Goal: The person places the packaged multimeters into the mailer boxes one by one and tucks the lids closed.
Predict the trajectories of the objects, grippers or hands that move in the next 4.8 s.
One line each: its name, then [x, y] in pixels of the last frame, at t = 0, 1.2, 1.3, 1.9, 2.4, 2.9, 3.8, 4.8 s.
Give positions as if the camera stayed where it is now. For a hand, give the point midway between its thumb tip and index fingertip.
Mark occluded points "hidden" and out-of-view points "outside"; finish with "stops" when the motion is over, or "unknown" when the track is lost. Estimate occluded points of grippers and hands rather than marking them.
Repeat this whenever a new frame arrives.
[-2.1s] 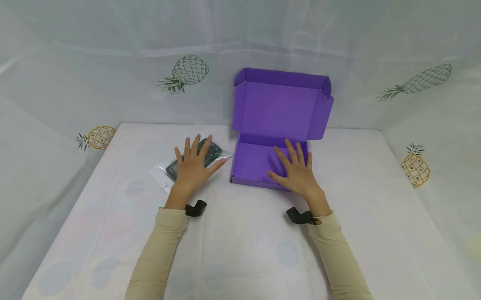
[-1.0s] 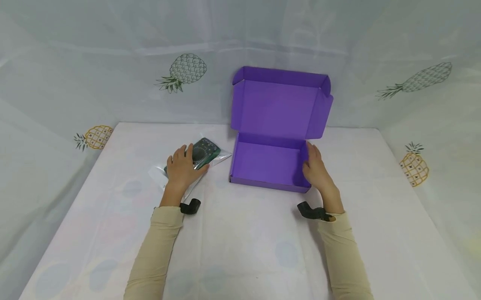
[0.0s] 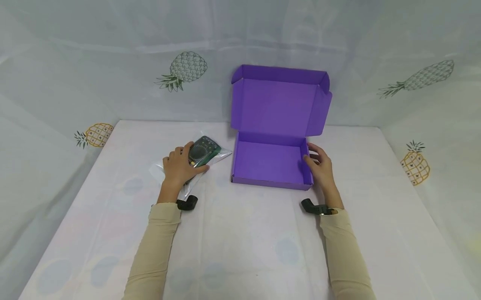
green multimeter in plastic bag: [195, 157] [195, 157] [194, 157] [193, 155] [194, 153] [197, 153] [203, 157] [215, 159]
left hand: [198, 155] [197, 155] [196, 155] [195, 153] [198, 151] [200, 150] [208, 154] [220, 157]

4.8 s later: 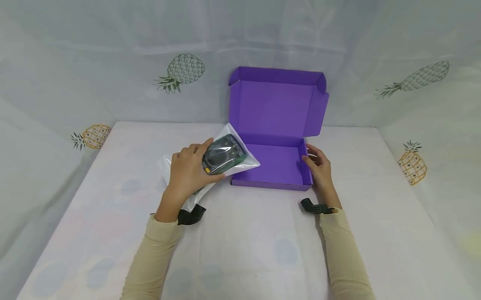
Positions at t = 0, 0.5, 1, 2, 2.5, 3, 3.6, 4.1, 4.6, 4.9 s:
green multimeter in plastic bag: [213, 161] [221, 163] [232, 165] [245, 167] [248, 166] [253, 166] [257, 164] [260, 163] [269, 162] [271, 161]
left hand: [218, 159] [227, 161] [239, 164] [250, 165] [253, 164] [259, 165] [263, 164] [267, 162] [276, 162] [278, 161]

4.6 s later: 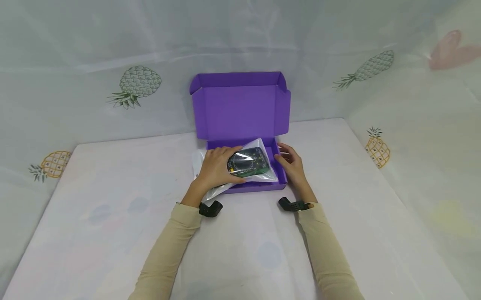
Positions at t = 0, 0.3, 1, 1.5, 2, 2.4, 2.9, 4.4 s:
green multimeter in plastic bag: [238, 165] [240, 164] [247, 164] [249, 165] [248, 165] [247, 166] stops
left hand: [245, 164] [247, 163] [254, 164] [256, 165] [255, 166] [254, 167] [254, 167] [254, 152]

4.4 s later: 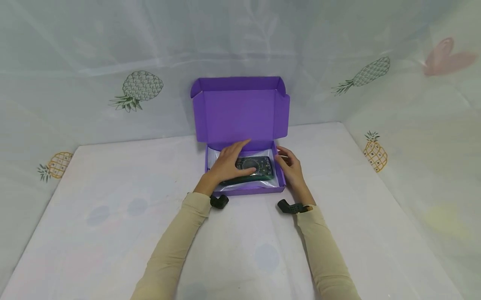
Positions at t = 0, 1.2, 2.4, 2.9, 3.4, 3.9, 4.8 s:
left hand: [254, 155] [220, 141] [194, 128] [190, 127] [194, 125] [192, 126] [190, 125]
right hand: [279, 151] [279, 152] [288, 138] [291, 133] [289, 133] [290, 133] [290, 139]

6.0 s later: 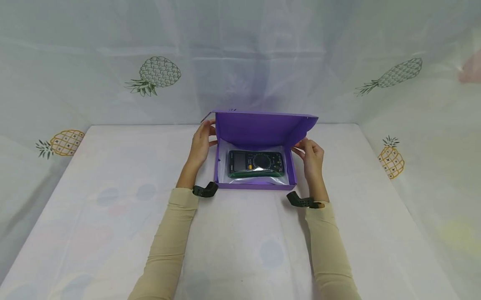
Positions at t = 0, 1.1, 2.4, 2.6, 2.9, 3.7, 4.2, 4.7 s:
purple cardboard mailer box: [256, 146] [257, 151] [258, 153] [259, 155] [259, 154] [257, 157] stops
left hand: [213, 119] [207, 116] [219, 132] [220, 137] [220, 139] [219, 145] [218, 149] [218, 153]
right hand: [304, 143] [311, 134] [316, 139] [315, 142] [314, 143] [312, 150] [311, 155] [310, 157]

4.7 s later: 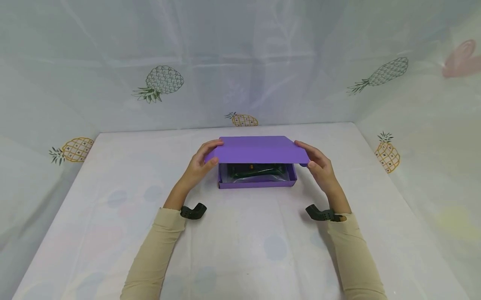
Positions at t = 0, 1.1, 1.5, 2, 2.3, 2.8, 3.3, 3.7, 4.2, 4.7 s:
right hand: [307, 153] [308, 165] [308, 167] [307, 171] [307, 174] stops

